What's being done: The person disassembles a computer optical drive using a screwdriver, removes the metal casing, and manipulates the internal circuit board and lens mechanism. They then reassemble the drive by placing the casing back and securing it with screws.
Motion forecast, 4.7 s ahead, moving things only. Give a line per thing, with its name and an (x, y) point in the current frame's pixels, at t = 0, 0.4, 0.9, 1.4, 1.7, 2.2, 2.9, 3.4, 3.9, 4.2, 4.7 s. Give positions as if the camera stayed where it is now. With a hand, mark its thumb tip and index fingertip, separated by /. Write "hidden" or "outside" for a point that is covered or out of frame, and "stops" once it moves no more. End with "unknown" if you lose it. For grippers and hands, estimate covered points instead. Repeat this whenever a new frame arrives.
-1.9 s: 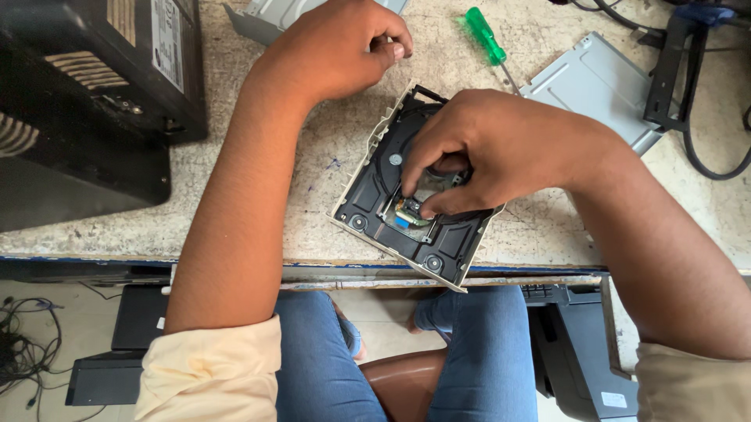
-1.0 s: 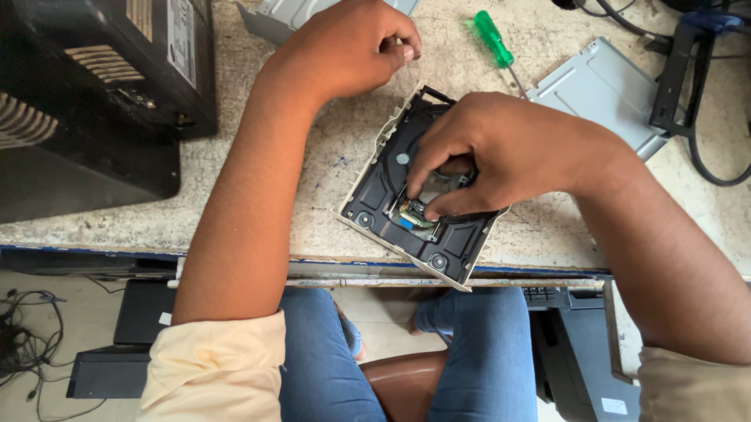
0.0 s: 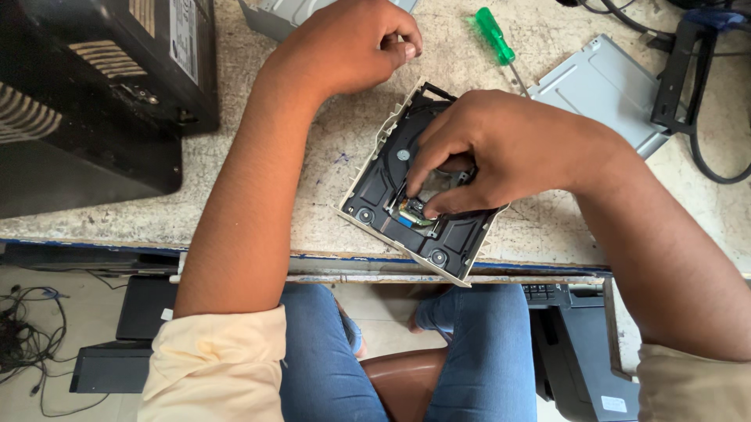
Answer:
black and beige optical drive mechanism: (426, 184) (426, 184) (426, 184) (426, 184) (426, 184) (436, 174) (444, 125) (453, 98) (456, 98) (458, 93) outside
left hand: (412, 51)/(413, 44) (414, 51)/(412, 44) (413, 52)/(413, 46) (414, 48)/(422, 41) (414, 45)/(419, 42) (446, 37)/(424, 52) (449, 2)/(425, 14) outside outside outside outside
right hand: (434, 218)/(409, 195) (451, 189)/(432, 162) (440, 218)/(420, 186) (490, 95)/(498, 81) (480, 126)/(492, 116) (478, 99)/(488, 96) (500, 57)/(504, 14) (491, 48)/outside (495, 17)/outside (508, 6)/outside outside

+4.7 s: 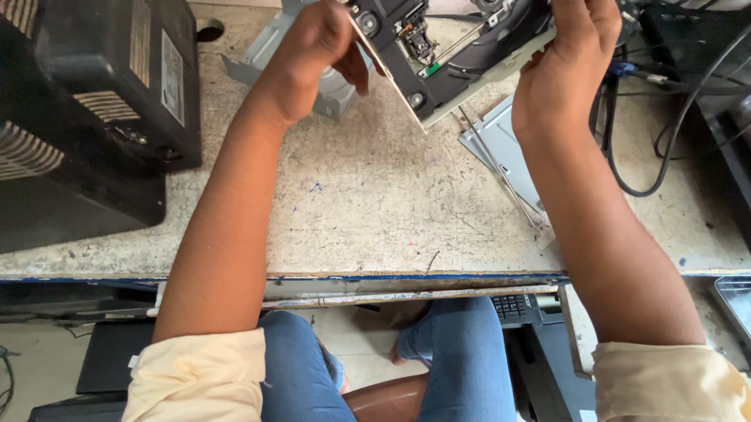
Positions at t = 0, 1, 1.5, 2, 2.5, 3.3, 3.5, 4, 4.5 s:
black and beige optical drive mechanism: (458, 41) (359, 77) (360, 57) (414, 35) (361, 34) (398, 75) (398, 78) (398, 76) (395, 71)
left hand: (337, 31)/(379, 40) (306, 7)/(310, 20) unknown
right hand: outside (411, 103)/(411, 122) (420, 78)/(406, 93) (415, 56)/(404, 65) (484, 13)/(461, 0) (453, 3)/outside (450, 10)/outside (413, 82)/outside (416, 47)/outside

